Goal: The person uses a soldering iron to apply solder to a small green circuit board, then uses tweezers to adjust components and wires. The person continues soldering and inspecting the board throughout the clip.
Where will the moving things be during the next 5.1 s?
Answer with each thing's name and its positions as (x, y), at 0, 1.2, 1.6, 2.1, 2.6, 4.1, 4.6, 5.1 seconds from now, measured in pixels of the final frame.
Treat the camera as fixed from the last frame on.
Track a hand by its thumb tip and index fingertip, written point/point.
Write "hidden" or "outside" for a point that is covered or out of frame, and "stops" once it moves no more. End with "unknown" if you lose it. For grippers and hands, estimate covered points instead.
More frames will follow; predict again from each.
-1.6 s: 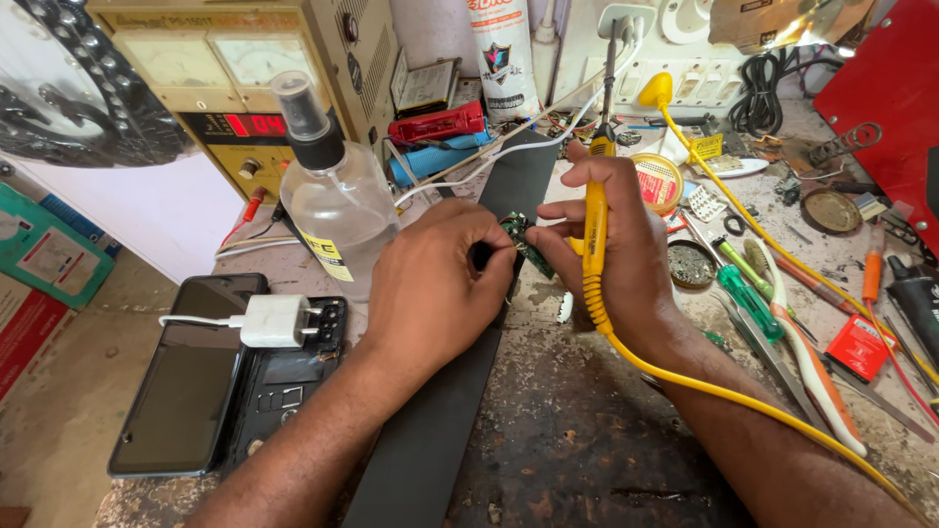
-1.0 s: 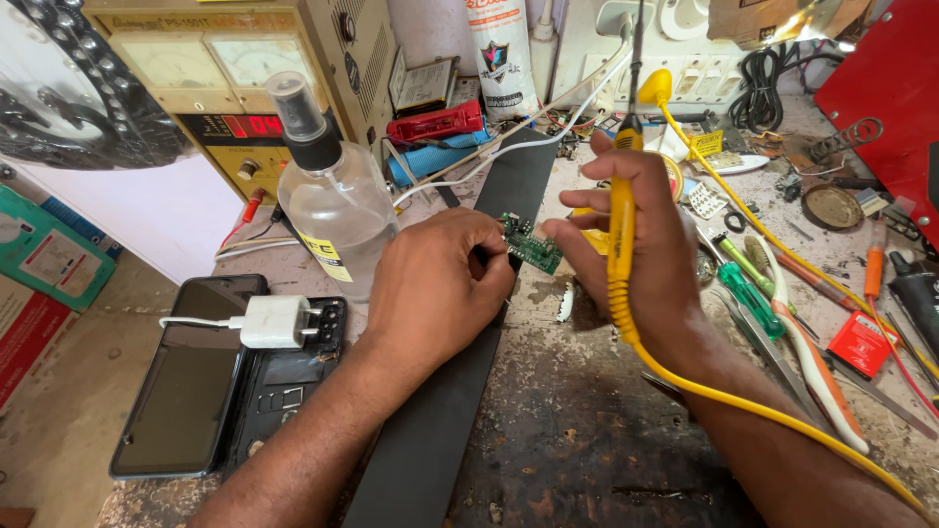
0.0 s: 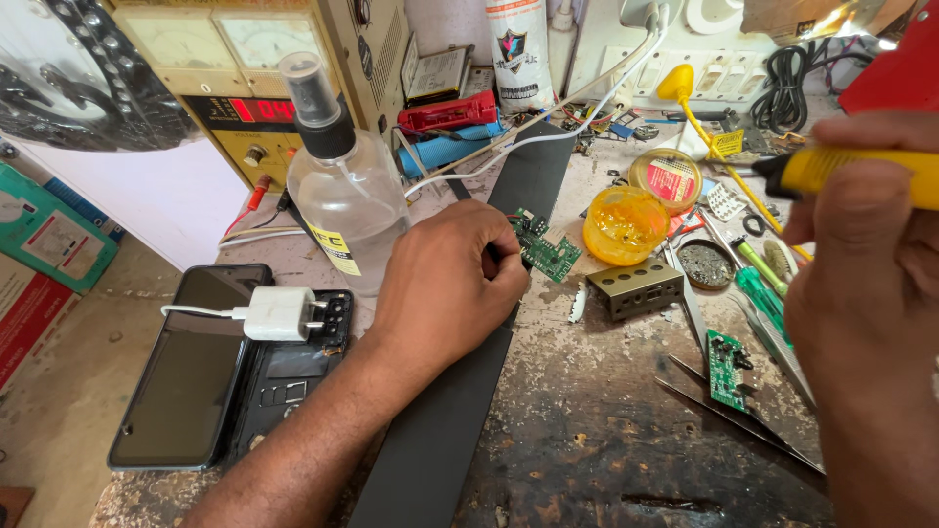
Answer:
yellow soldering iron: (851, 173) (605, 239) (633, 236) (601, 236) (862, 178) (793, 250) (742, 255) (740, 254)
right hand: (848, 188)/(819, 159) (546, 267)/(581, 207) (563, 267)/(603, 193) (544, 285)/(572, 205) (769, 158)/(808, 89) (736, 226)/(750, 235) (671, 232)/(694, 235) (663, 231)/(685, 242)

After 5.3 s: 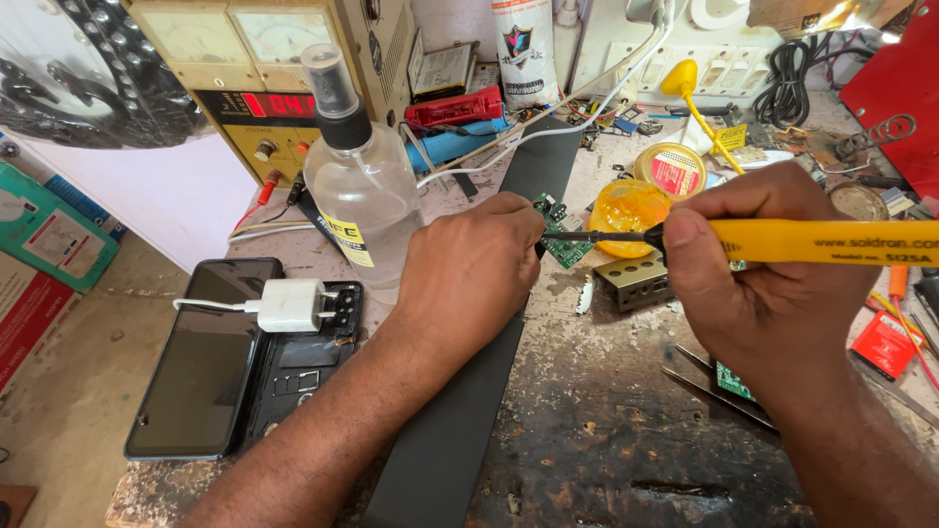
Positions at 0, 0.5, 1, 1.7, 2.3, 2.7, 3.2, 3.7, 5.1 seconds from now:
yellow soldering iron: (756, 239) (835, 217) (883, 214) (862, 237) (768, 255) (698, 239) (670, 247) (833, 227) (808, 262)
right hand: (678, 216)/(700, 224) (773, 191)/(786, 199) (796, 219)/(828, 185) (737, 234)/(770, 195) (663, 230)/(677, 194) (623, 235)/(641, 186) (610, 244)/(621, 194) (740, 224)/(765, 192) (708, 239)/(721, 240)

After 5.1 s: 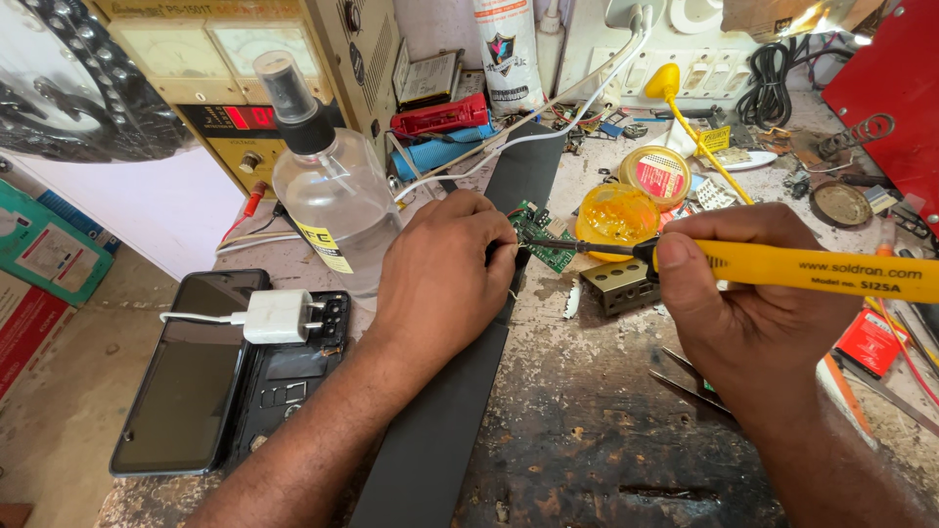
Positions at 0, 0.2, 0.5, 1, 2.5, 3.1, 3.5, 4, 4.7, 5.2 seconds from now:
yellow soldering iron: (741, 263) (740, 263) (735, 265) (733, 268) outside outside outside stops
small green circuit board with wires: (543, 239) (543, 239) (542, 240) (543, 239) (548, 242) (557, 256) (549, 262) (557, 275) (553, 273) (546, 272)
left hand: (504, 246)/(503, 243) (504, 248)/(503, 245) (504, 248)/(503, 245) (504, 247)/(502, 246) (511, 254)/(508, 244) (517, 256)/(519, 249) (511, 259)/(512, 256) (515, 268)/(518, 260) (510, 266)/(511, 264) (537, 328)/(533, 217)
right hand: (672, 240)/(685, 241) (675, 241)/(690, 240) (671, 244)/(688, 240) (667, 246)/(684, 243) outside (920, 130)/outside (655, 296)/(688, 225) (559, 321)/(549, 228) (552, 318)/(553, 223) (546, 317)/(552, 214)

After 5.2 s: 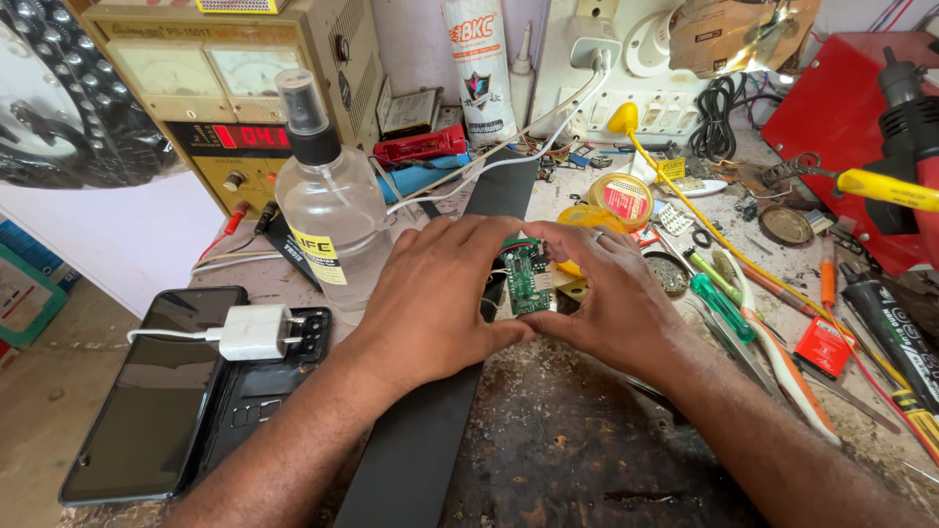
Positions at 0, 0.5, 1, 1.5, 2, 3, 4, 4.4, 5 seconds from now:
small green circuit board with wires: (528, 279) (532, 282) (530, 279) (530, 277) (525, 261) (526, 263) (528, 268) (528, 267) (511, 254)
left hand: (521, 332)/(515, 225) (522, 337)/(514, 235) (511, 328)/(505, 241) (512, 325)/(505, 237) (512, 317)/(504, 226) (511, 310)/(501, 223) (515, 315)/(503, 225) (518, 316)/(518, 223) (508, 308)/(526, 209)
right hand: (528, 325)/(532, 225) (528, 345)/(530, 231) (535, 338)/(547, 225) (543, 327)/(554, 251) (537, 310)/(548, 225) (536, 319)/(539, 217) (537, 321)/(549, 210) (527, 324)/(533, 220) (531, 323)/(528, 197)

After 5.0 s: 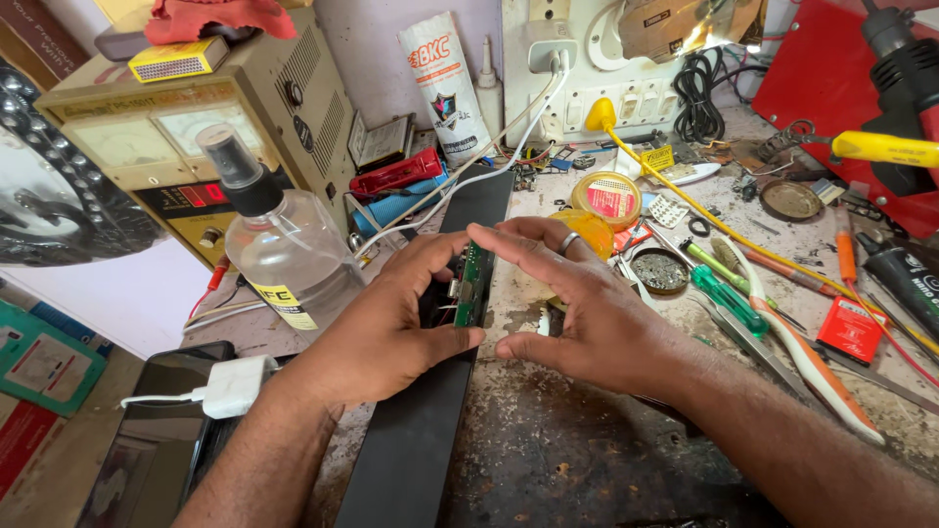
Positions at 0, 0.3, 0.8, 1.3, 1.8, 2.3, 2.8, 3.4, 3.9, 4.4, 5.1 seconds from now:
small green circuit board with wires: (471, 286) (464, 286) (467, 291) (489, 300) (490, 301) (491, 308) (493, 295) (479, 277) (470, 260) (475, 272) (487, 300)
left hand: (475, 343)/(480, 237) (475, 348)/(487, 244) (473, 351)/(483, 249) (478, 353)/(481, 251) (482, 357)/(483, 256) (487, 361)/(491, 262) (489, 359)/(498, 256) (475, 323)/(477, 229) (445, 272)/(480, 232) (464, 309)/(481, 225) (487, 357)/(488, 253)
right hand: (501, 357)/(475, 225) (501, 339)/(491, 206) (511, 321)/(490, 217) (520, 270)/(505, 255) (518, 266)/(499, 255) (514, 271)/(503, 262) (527, 248)/(507, 251) (531, 251)/(501, 236) (507, 282)/(492, 238) (493, 298)/(495, 236) (518, 272)/(506, 258)

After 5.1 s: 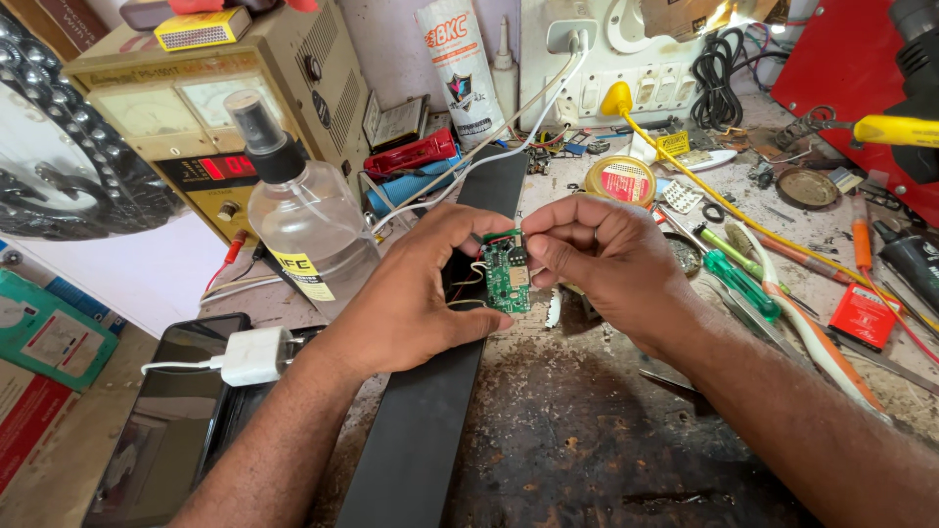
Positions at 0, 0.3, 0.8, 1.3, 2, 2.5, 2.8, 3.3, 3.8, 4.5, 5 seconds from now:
small green circuit board with wires: (506, 273) (509, 276) (511, 278) (508, 279) (499, 262) (492, 250) (495, 256) (490, 263) (489, 269) stops
dark metal tweezers: (678, 387) (678, 387) (678, 387) (678, 387) (678, 387) (754, 407) (700, 387) (608, 335) (565, 273) (555, 269) (555, 270)
left hand: (505, 328)/(510, 224) (507, 333)/(516, 230) (509, 330)/(515, 230) (506, 329)/(518, 230) (498, 317)/(517, 225) (497, 304)/(512, 206) (495, 312)/(517, 217) (491, 317)/(521, 224) (490, 324)/(520, 227) stops
right hand: (537, 246)/(526, 232) (537, 248)/(528, 234) (539, 238)/(531, 233) (528, 242)/(532, 242) (678, 312)/(675, 280) (699, 398)/(657, 333) (637, 373)/(603, 319) (614, 353)/(584, 312) (538, 274)/(525, 240) (528, 261)/(514, 233) (528, 263)/(514, 233)

